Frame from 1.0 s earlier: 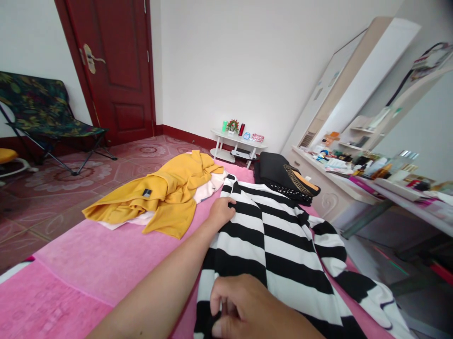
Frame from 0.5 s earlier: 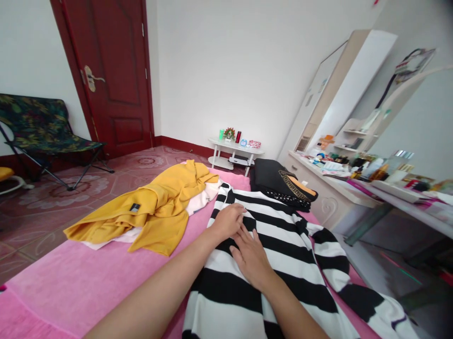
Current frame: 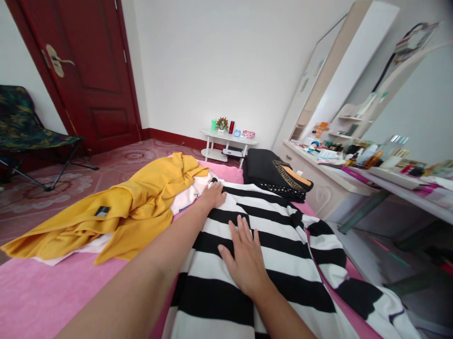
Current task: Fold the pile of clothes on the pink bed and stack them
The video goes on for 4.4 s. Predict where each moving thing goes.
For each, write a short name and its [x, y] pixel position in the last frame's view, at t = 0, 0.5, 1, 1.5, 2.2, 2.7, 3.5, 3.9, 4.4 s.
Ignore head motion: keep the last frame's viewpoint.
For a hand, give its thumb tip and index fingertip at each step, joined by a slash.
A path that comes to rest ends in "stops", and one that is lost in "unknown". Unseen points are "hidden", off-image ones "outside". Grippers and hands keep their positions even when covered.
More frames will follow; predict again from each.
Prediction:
black and white striped sweater: [255, 252] [255, 262] [257, 295] [256, 296] [253, 297] [258, 297] [232, 273] [233, 272] [231, 257]
left hand: [226, 192]/[223, 185] [227, 222]/[226, 207] [221, 312]/[220, 299] [259, 286]/[260, 261] [244, 277]/[260, 268] [228, 248]/[242, 239] [210, 172]/[222, 171] [196, 178]/[206, 179] [228, 201]/[231, 198]
right hand: [222, 246]/[229, 222] [223, 246]/[232, 223] [318, 291]/[307, 278] unknown

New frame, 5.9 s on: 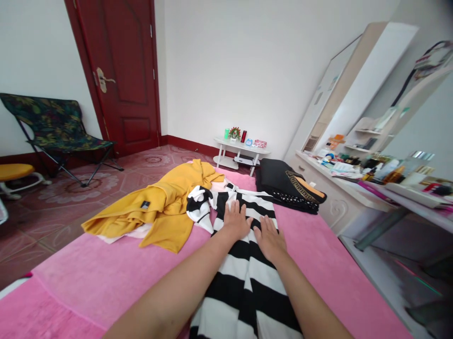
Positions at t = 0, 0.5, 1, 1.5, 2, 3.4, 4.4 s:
black and white striped sweater: [246, 256] [241, 258] [239, 255] [240, 256] [256, 267] [250, 254] [248, 237]
left hand: [252, 218]/[244, 205] [194, 188]/[194, 190] [207, 209]/[204, 203] [200, 198]/[192, 193] outside/[285, 314] outside [271, 255]/[269, 233]
right hand: [257, 226]/[262, 217] [258, 231]/[262, 221] [258, 231]/[262, 221] [259, 231]/[263, 221] [278, 229]/[269, 224] [276, 229]/[273, 225] [267, 200]/[270, 199]

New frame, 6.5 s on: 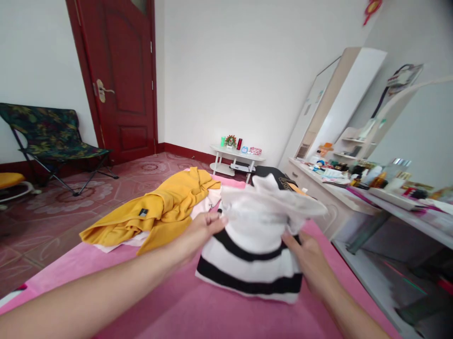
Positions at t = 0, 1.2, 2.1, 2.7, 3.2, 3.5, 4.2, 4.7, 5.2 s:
black and white striped sweater: [253, 243] [243, 236] [252, 204] [249, 234] [248, 236] [252, 237] [247, 234] stops
left hand: [231, 219]/[230, 232] [249, 217]/[247, 209] [243, 179]/[235, 171] [210, 250]/[231, 243] [215, 268]/[228, 259] [248, 227]/[251, 224] [244, 226]/[247, 217] [242, 231]/[246, 218] [243, 231]/[246, 218]
right hand: [280, 223]/[272, 221] [248, 210]/[249, 207] [277, 186]/[287, 181] [283, 270]/[272, 250] [295, 288]/[272, 264] [279, 230]/[270, 219] [256, 225]/[253, 222] [247, 255]/[243, 250] [248, 246]/[242, 251]

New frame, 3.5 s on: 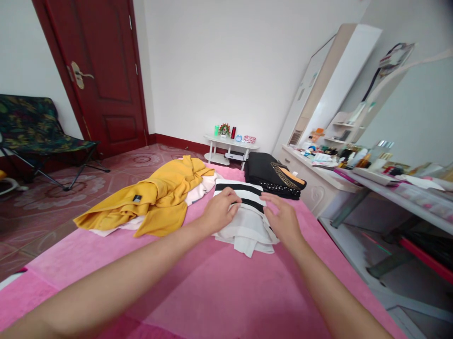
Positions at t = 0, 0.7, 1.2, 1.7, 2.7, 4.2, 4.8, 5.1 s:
left hand: [239, 206]/[242, 203] [236, 207]/[239, 199] [235, 211]/[238, 200] [235, 211]/[239, 200] [236, 211]/[239, 200] [222, 235]/[236, 202] [225, 231]/[236, 203] [228, 224]/[236, 202]
right hand: [267, 207]/[259, 198] [247, 205]/[245, 203] [239, 231]/[236, 227] [239, 223]/[234, 228] [272, 192]/[272, 193] unknown

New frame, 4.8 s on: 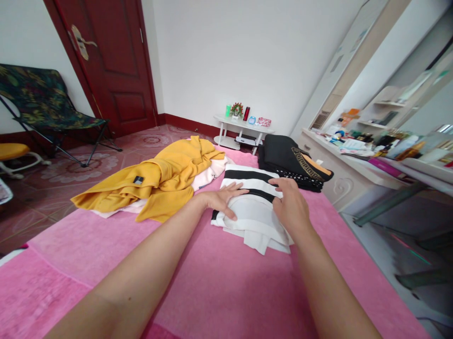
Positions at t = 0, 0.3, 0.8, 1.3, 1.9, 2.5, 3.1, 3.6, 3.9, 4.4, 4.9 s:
left hand: [236, 223]/[249, 191] [239, 215]/[249, 191] [239, 202]/[248, 191] [236, 217]/[251, 195] stops
right hand: [277, 198]/[268, 186] [245, 232]/[242, 222] [259, 205]/[256, 204] [252, 209]/[248, 209] [244, 223]/[245, 226] [251, 222]/[252, 229] [252, 225]/[251, 230] [250, 229]/[252, 236] [245, 223]/[248, 231] [242, 212]/[237, 200] [235, 218]/[234, 212]

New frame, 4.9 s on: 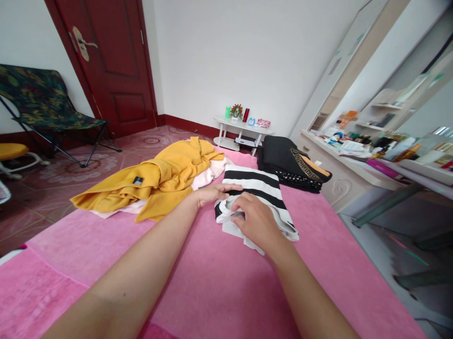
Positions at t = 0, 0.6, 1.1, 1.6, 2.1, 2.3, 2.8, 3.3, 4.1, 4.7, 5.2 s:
left hand: [231, 200]/[243, 190] [232, 199]/[244, 188] [240, 197]/[250, 189] [238, 201]/[253, 200] [237, 201]/[249, 204] [237, 201]/[249, 204] [236, 201]/[249, 203] [237, 201]/[254, 201] stops
right hand: [234, 219]/[232, 212] [229, 223]/[223, 215] [224, 241]/[219, 243] [270, 206]/[264, 204] [268, 209]/[263, 208] [269, 210]/[262, 207] [264, 205]/[261, 206] [317, 195]/[318, 197] [265, 200]/[262, 202] [265, 208]/[262, 210] [295, 195]/[292, 198]

